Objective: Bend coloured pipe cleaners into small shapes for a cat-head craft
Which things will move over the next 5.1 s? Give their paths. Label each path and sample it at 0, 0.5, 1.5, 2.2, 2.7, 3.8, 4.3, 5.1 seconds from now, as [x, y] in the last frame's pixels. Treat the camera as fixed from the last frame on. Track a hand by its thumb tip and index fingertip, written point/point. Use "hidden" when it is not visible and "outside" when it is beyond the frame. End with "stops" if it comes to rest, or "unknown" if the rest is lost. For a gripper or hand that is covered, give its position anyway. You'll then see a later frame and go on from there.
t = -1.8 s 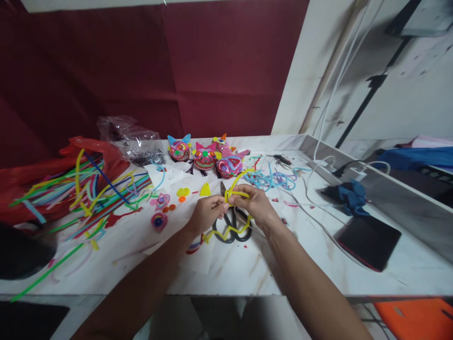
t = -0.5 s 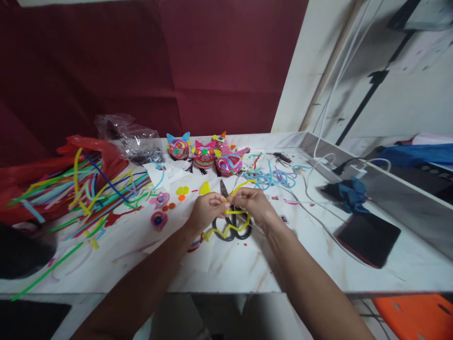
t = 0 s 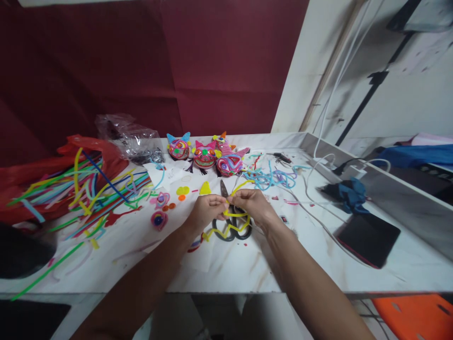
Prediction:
yellow pipe cleaner loop: [231, 210] [231, 206] [234, 203] [232, 198] [231, 196] [230, 197] [229, 196] [224, 191]
left hand: [233, 206]/[228, 204] [227, 201]/[223, 201] [229, 201]/[225, 199] [227, 197]/[221, 195] [227, 195]/[220, 195] [225, 201]/[226, 195] [225, 198]/[222, 195] [223, 193]/[216, 194]
right hand: [225, 199]/[233, 203] [234, 193]/[227, 191] [228, 197]/[226, 200] [226, 197]/[223, 195] [224, 192]/[222, 193] [225, 196]/[225, 198] [223, 200]/[228, 190] [222, 199]/[228, 195]

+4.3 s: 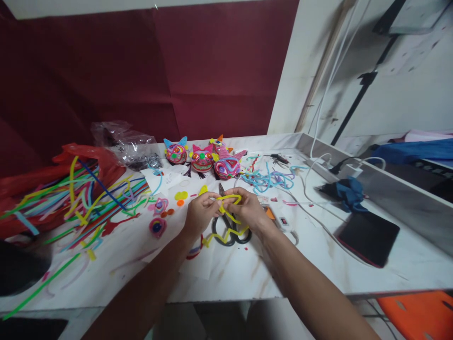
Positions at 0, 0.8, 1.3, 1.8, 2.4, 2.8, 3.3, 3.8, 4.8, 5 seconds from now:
yellow pipe cleaner loop: [228, 200] [223, 195] [223, 195] [221, 195] [220, 193] [220, 192] [220, 194] [219, 192] [224, 194] [226, 196]
left hand: [224, 203]/[221, 199] [221, 198]/[215, 199] [222, 198]/[217, 197] [223, 199]/[219, 200] [224, 200]/[221, 203] [220, 197]/[216, 201] [222, 199]/[220, 204] [222, 201]/[219, 205] [226, 203]/[222, 211] [228, 204]/[223, 212]
right hand: [221, 205]/[226, 194] [221, 204]/[227, 199] [221, 203]/[229, 197] [224, 204]/[227, 197] [223, 201]/[227, 197] [228, 203]/[225, 196] [225, 204]/[219, 204] [220, 200]/[219, 203] [221, 204]/[225, 203] [223, 206]/[225, 200]

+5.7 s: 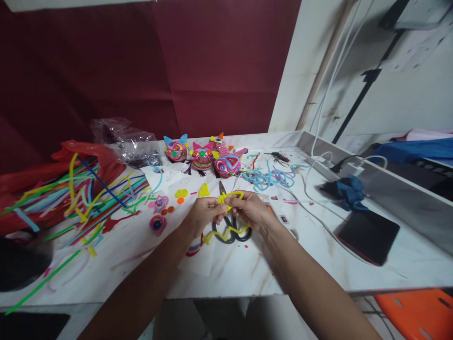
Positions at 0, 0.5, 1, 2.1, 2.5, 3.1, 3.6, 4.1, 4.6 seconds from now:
left hand: [232, 207]/[226, 213] [230, 209]/[227, 218] [225, 204]/[223, 211] [226, 201]/[221, 206] [226, 200]/[222, 204] [218, 192]/[216, 195] [218, 192]/[215, 195] [216, 192]/[212, 188] [218, 192]/[215, 196]

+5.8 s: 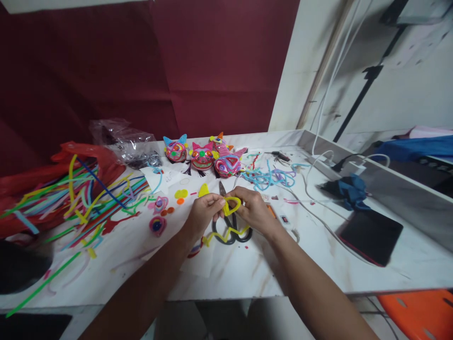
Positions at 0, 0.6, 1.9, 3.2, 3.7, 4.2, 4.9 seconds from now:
yellow pipe cleaner loop: [231, 205] [229, 199] [225, 196] [223, 193] [223, 190] [205, 181] [205, 185]
crinkled yellow pipe cleaner: [228, 230] [228, 230] [228, 230] [228, 230] [228, 230] [211, 239] [233, 203]
left hand: [227, 201]/[224, 204] [223, 198]/[222, 201] [221, 196]/[218, 196] [223, 196]/[220, 200] [227, 199]/[223, 201] [210, 188]/[206, 191] [211, 191]/[205, 192]
right hand: [229, 200]/[224, 204] [225, 200]/[222, 204] [221, 200]/[226, 202] [223, 201]/[231, 209] [224, 199]/[231, 205] [211, 245]/[207, 241] [219, 189]/[222, 194]

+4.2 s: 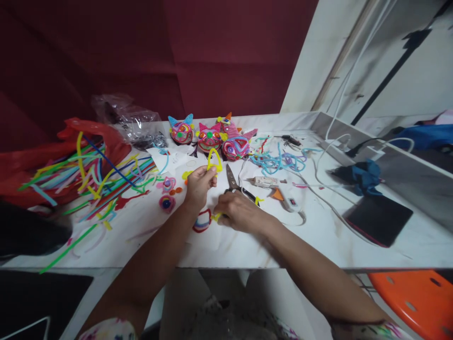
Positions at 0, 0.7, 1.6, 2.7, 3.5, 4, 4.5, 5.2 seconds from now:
yellow pipe cleaner loop: [214, 161] [213, 165] [223, 168] [229, 172] [226, 174] [225, 174] [225, 179] [232, 184]
crinkled yellow pipe cleaner: [219, 216] [244, 182] [234, 173] [235, 177] [232, 178] [231, 178] [230, 180] [229, 184]
left hand: [219, 168]/[215, 172] [220, 170]/[214, 173] [227, 173]/[220, 174] [232, 178]/[227, 178] [229, 183]/[228, 180] [230, 182]/[228, 179] [231, 187]/[230, 187] [240, 195]/[235, 197]
right hand: [218, 222]/[214, 219] [229, 169]/[231, 174] [231, 175]/[234, 184] [233, 181]/[233, 187] [232, 182]/[233, 189] [232, 181]/[231, 184] [236, 177]/[231, 182] [235, 171]/[227, 179]

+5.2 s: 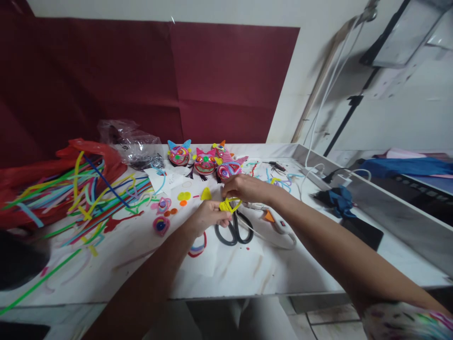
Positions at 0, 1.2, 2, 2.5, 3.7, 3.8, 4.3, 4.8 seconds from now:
yellow pipe cleaner loop: [229, 205] [234, 205] [229, 198] [229, 198] [225, 196] stops
crinkled yellow pipe cleaner: [226, 205] [251, 210] [245, 219] [231, 203] [235, 205] [235, 205] [233, 203] [223, 201]
left hand: [236, 216]/[232, 218] [239, 215]/[234, 218] [235, 205]/[231, 207] [235, 205]/[230, 203] stops
right hand: [232, 193]/[225, 200] [230, 205]/[229, 203] [232, 204]/[231, 210] [234, 205]/[234, 207] [232, 205]/[230, 210] [232, 206]/[229, 210] [231, 205]/[230, 211] [231, 205]/[222, 200]

